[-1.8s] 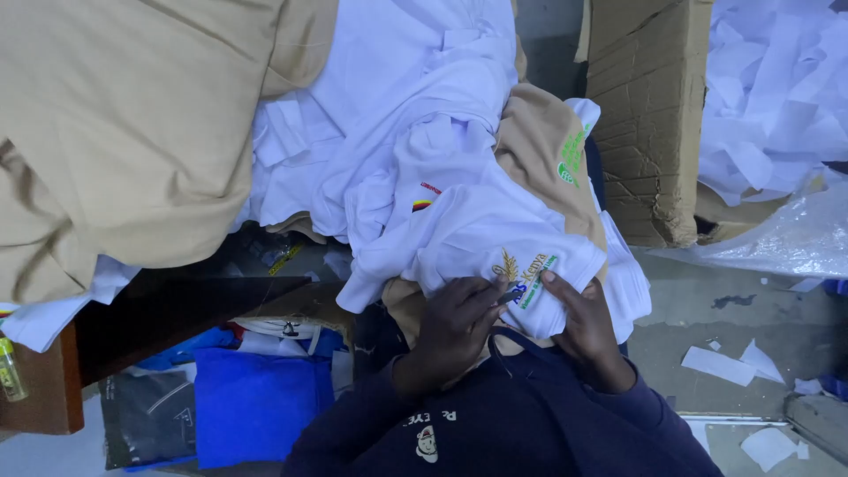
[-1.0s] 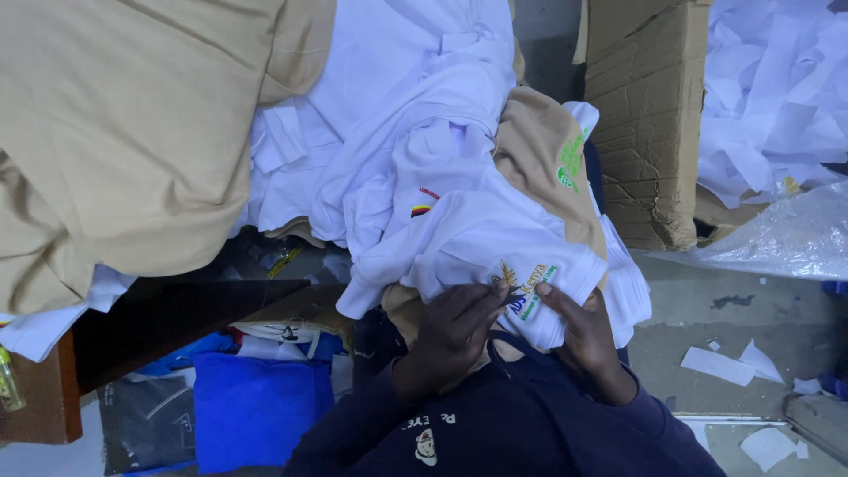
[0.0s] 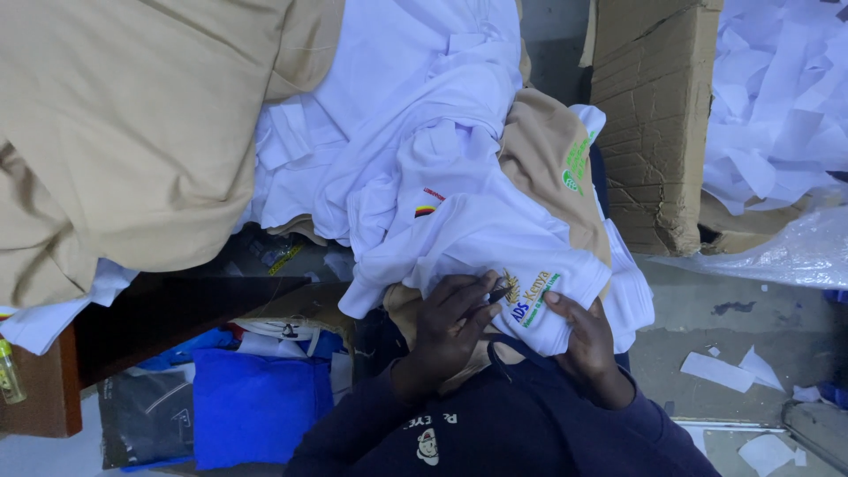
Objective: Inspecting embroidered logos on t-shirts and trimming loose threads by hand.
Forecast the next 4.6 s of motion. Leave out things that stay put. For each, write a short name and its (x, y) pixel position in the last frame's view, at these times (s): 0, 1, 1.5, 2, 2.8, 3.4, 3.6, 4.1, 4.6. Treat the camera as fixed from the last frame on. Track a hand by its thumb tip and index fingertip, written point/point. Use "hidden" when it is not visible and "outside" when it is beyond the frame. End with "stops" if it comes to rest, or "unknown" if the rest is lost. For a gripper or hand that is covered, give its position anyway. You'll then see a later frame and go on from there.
small metal thread snips: (493, 297) (499, 302) (505, 304) (510, 302) (502, 300) stops
left hand: (497, 303)/(494, 277) (495, 307)/(504, 290) (498, 312)/(501, 288) (498, 315)/(509, 298) (493, 306)/(504, 291) stops
right hand: (544, 292)/(541, 265) (551, 302)/(538, 276) (556, 312)/(548, 298) (550, 310)/(544, 279) (550, 315)/(548, 281) (555, 309)/(552, 274) (555, 312)/(553, 281) (548, 313)/(543, 273) (550, 305)/(545, 271)

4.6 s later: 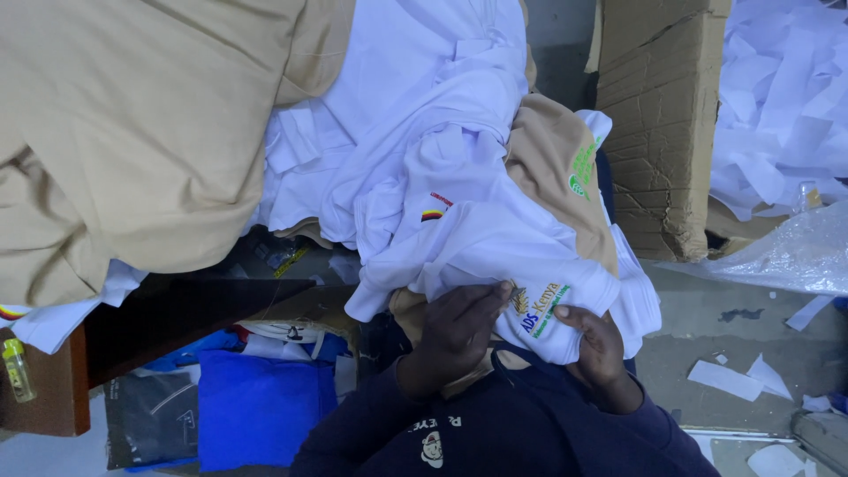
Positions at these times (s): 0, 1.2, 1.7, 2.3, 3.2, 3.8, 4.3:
right hand: (555, 310)/(550, 276) (568, 313)/(527, 277) (565, 306)/(526, 273) (565, 304)/(533, 272) (564, 300)/(540, 273) (565, 288)/(552, 274) (561, 297)/(549, 277)

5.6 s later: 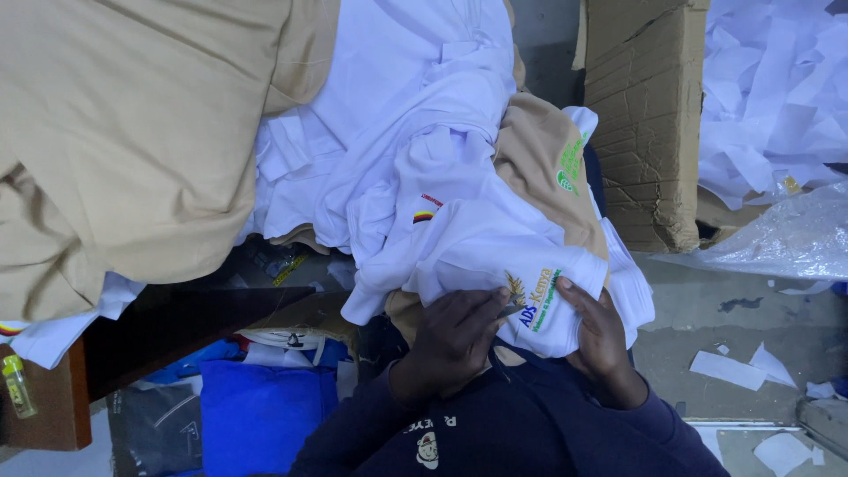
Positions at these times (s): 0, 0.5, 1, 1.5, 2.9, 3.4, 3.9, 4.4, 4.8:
small metal thread snips: (509, 310) (509, 308) (510, 307) (510, 305) (510, 308) (518, 365) (499, 314) (483, 270) (494, 285)
left hand: (499, 317)/(511, 295) (497, 314)/(511, 294) (495, 318)/(512, 299) (496, 314)/(511, 298) (490, 317)/(507, 301) (538, 371)/(548, 357) (523, 349)/(551, 329) (493, 289)/(487, 241) (492, 295)/(499, 266)
right hand: (572, 283)/(569, 280) (565, 282)/(556, 276) (559, 284)/(550, 270) (562, 289)/(554, 273) (556, 290)/(551, 266) (585, 265)/(557, 284) (589, 250)/(561, 273) (528, 285)/(535, 254) (563, 282)/(554, 262)

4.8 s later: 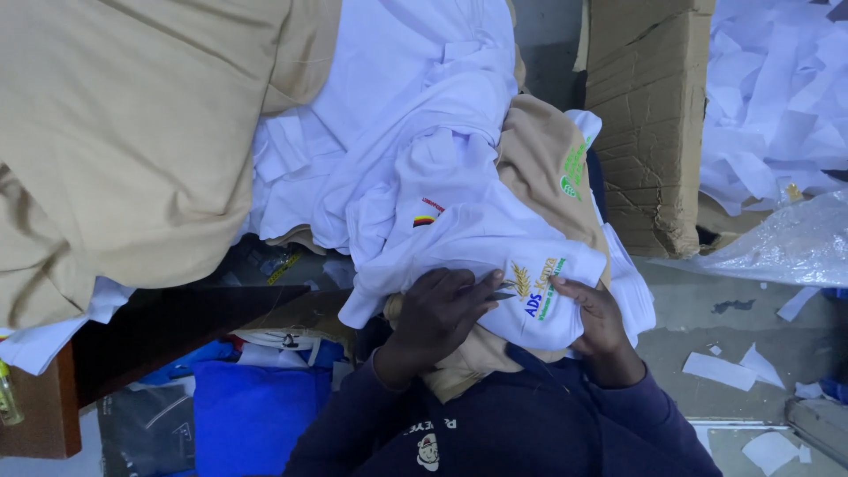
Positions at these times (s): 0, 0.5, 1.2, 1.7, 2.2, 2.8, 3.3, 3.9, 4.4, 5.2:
small metal thread snips: (498, 294) (498, 296) (504, 296) (503, 300) (503, 300) (506, 306) (502, 307) (501, 304) (530, 319) (530, 321)
left hand: (495, 303)/(503, 275) (495, 302)/(506, 276) (499, 304)/(510, 282) (496, 310)/(508, 280) (494, 311)/(508, 280) (501, 316)/(511, 287) (495, 318)/(506, 287) (491, 313)/(506, 291) (524, 327)/(534, 300) (526, 332)/(535, 306)
right hand: (564, 288)/(555, 267) (553, 283)/(542, 261) (553, 292)/(540, 263) (554, 293)/(543, 263) (559, 301)/(549, 273) (560, 305)/(553, 275) (554, 305)/(547, 272) (550, 300)/(541, 271) (552, 275)/(550, 293) (554, 283)/(553, 306)

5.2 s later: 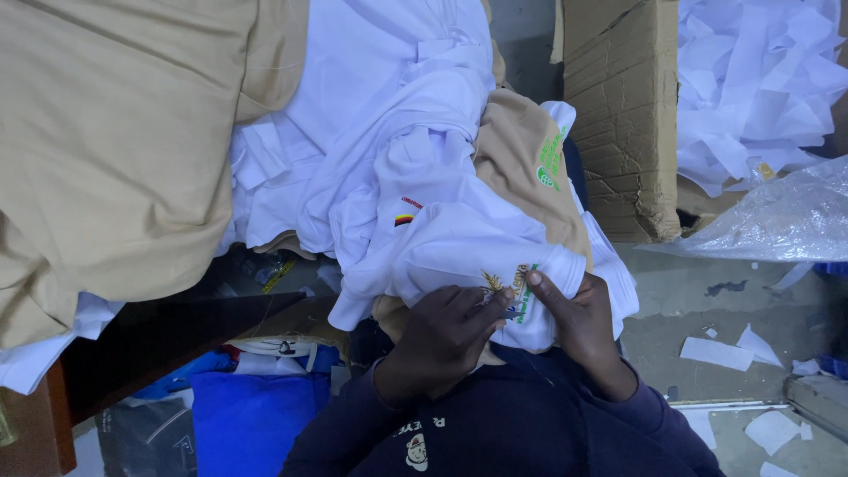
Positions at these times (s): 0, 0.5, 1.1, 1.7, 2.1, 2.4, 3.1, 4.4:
right hand: (532, 273)/(532, 296) (526, 267)/(527, 289) (520, 271)/(515, 290) (518, 278)/(513, 295) (527, 282)/(515, 295) (536, 272)/(525, 296) (528, 267)/(521, 301) (523, 270)/(518, 310)

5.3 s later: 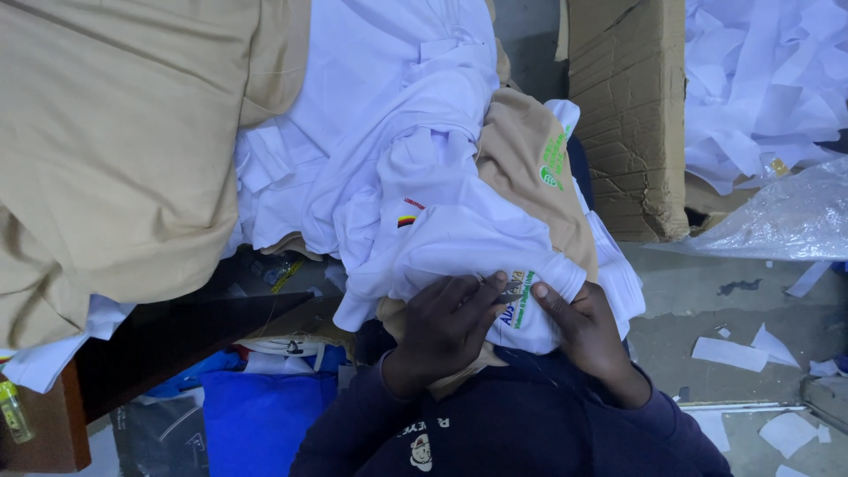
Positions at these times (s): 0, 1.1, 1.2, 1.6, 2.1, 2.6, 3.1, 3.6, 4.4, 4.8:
left hand: (502, 308)/(508, 274) (497, 308)/(509, 279) (497, 308)/(507, 281) (496, 304)/(509, 282) (486, 301)/(506, 286) (495, 312)/(505, 287) (501, 310)/(508, 286) (498, 311)/(510, 288) (497, 311)/(507, 293) (498, 314)/(508, 299)
right hand: (535, 278)/(517, 286) (533, 281)/(513, 281) (532, 281)/(511, 282) (532, 282)/(513, 281) (536, 285)/(514, 281) (545, 269)/(529, 274) (529, 262)/(525, 267) (531, 266)/(525, 272) (529, 265)/(524, 276) (527, 268)/(523, 279)

